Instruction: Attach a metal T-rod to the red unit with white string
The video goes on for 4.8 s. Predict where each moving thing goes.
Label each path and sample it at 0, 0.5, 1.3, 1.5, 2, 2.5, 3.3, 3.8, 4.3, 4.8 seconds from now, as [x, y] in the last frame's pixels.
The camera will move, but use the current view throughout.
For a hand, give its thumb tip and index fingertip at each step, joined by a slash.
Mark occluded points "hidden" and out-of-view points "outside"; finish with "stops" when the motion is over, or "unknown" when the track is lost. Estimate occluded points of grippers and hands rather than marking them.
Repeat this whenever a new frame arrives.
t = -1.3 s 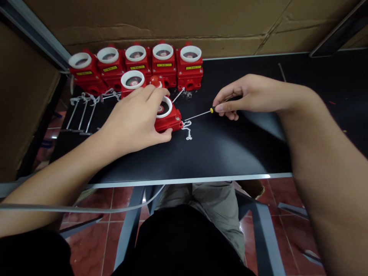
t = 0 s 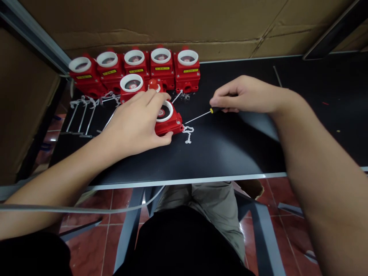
red alarm unit with white ring: [162, 118] [162, 118] [164, 118] [164, 118] [163, 117] [165, 116] [165, 118] [165, 120] [156, 116] [150, 116]
black and yellow screwdriver: [212, 110] [211, 113] [213, 115] [212, 115] [212, 110] [216, 113] [216, 112] [218, 112] [222, 97] [216, 103]
white string: [189, 133] [188, 133] [188, 134] [188, 134] [184, 129] [187, 133] [186, 133] [186, 133] [180, 129] [181, 135]
left hand: [167, 131]/[170, 103] [166, 130]/[168, 102] [169, 127]/[173, 103] [169, 126]/[172, 100] [165, 121]/[172, 97] [174, 126]/[173, 98] [173, 123]/[175, 99] [176, 128]/[180, 100] [165, 124]/[162, 96] [172, 135]/[180, 128]
right hand: [201, 109]/[213, 113] [208, 124]/[213, 117] [209, 122]/[216, 121] [209, 121]/[216, 121] [207, 112]/[216, 120] [211, 127]/[216, 116] [210, 121]/[218, 117] [216, 119]/[222, 117] [214, 105]/[219, 102] [211, 113]/[214, 104]

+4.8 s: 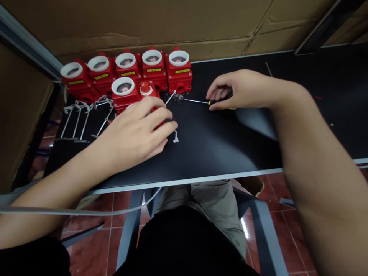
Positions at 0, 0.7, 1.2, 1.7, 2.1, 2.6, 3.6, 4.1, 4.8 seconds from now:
red alarm unit with white ring: [143, 119] [136, 120] stops
metal T-rod: [270, 71] [270, 71] [264, 73] [275, 61] [214, 65] [200, 107] [192, 123] [190, 128] [191, 129]
white string: [176, 136] [176, 141] [176, 144] [170, 138] [162, 131] [164, 126] [147, 127] [149, 127] [150, 128]
left hand: [166, 137]/[174, 129] [174, 149]/[185, 151] [175, 146]/[181, 142] [179, 137]/[181, 135] [169, 122]/[156, 109] [165, 121]/[159, 113] [165, 126]/[154, 133] [166, 125]/[158, 131] [167, 124]/[159, 132]
right hand: [206, 112]/[208, 104] [345, 3]/[304, 19] [258, 80]/[262, 79] [263, 61]/[267, 76] [191, 78]/[204, 93] [169, 127]/[180, 127] [178, 122]/[178, 138] [176, 130]/[173, 141] [179, 131]/[176, 144]

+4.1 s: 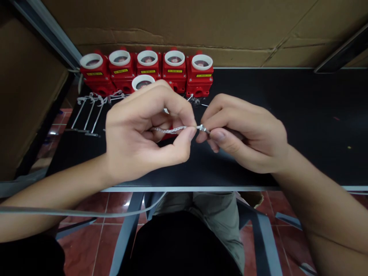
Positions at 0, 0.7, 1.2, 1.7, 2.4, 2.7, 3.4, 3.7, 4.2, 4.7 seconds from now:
metal T-rod: [212, 134] [213, 135] [211, 136] [211, 133] [211, 131] [213, 129] [213, 140] [211, 139] [217, 138] [218, 141]
white string: [177, 130] [177, 131] [176, 131] [176, 129] [175, 126] [178, 127] [185, 129] [187, 130] [180, 136] [183, 138]
left hand: [195, 129]/[191, 136] [196, 128]/[190, 136] [193, 128]/[192, 135] [195, 128]/[193, 135] [181, 120]/[180, 128] [184, 117]/[182, 121] [188, 131]/[175, 141] [180, 125]/[178, 133] [187, 129]/[200, 125] [188, 134]/[196, 136]
right hand: [205, 136]/[198, 147] [210, 138]/[201, 150] [206, 138]/[200, 149] [205, 134]/[201, 145] [198, 129]/[194, 134] [199, 129]/[196, 135] [194, 141]/[200, 148] [197, 142]/[201, 147] [200, 140]/[206, 145] [202, 143]/[209, 150]

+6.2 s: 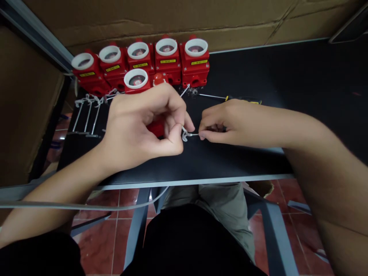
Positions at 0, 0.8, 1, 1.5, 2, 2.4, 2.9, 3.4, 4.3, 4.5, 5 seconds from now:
metal T-rod: [214, 136] [206, 129] stops
white string: [185, 133] [203, 112] [208, 107] [186, 101] [190, 106] [190, 104] [192, 110] [205, 116] [208, 127] [200, 126] [190, 114]
left hand: [181, 134]/[179, 133] [197, 129]/[191, 105] [206, 139]/[203, 140] [203, 111]/[202, 118] [198, 116]/[206, 127] [193, 113]/[200, 114] [193, 121]/[201, 124] [195, 134]/[203, 121] [199, 145]/[210, 151] [205, 143]/[215, 142] [190, 115]/[193, 114]
right hand: [200, 137]/[207, 143] [204, 113]/[202, 121] [207, 89]/[205, 102] [192, 115]/[197, 114] [188, 135]/[196, 133] [186, 127]/[187, 128] [195, 119]/[194, 110] [204, 113]/[224, 110] [202, 112]/[205, 110] [193, 122]/[195, 122] [197, 127]/[196, 137]

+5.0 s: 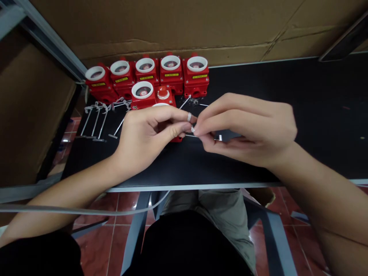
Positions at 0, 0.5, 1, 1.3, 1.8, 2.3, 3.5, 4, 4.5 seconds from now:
white string: [191, 123] [193, 135] [195, 130] [197, 135] [199, 136] [198, 137] [193, 138] [194, 135] [194, 133]
left hand: [191, 125]/[194, 123] [196, 142]/[192, 147] [193, 134]/[196, 143] [195, 139]/[195, 144] [198, 139]/[197, 145] [196, 143]/[196, 145] [192, 144]/[191, 146] [195, 140]/[194, 143] [195, 136]/[192, 140]
right hand: [197, 135]/[196, 144] [196, 135]/[197, 148] [196, 142]/[196, 139] [195, 146]/[202, 143] [200, 138]/[207, 141] [198, 142]/[204, 146] [188, 144]/[202, 138] [193, 137]/[199, 136] [194, 142]/[200, 141]

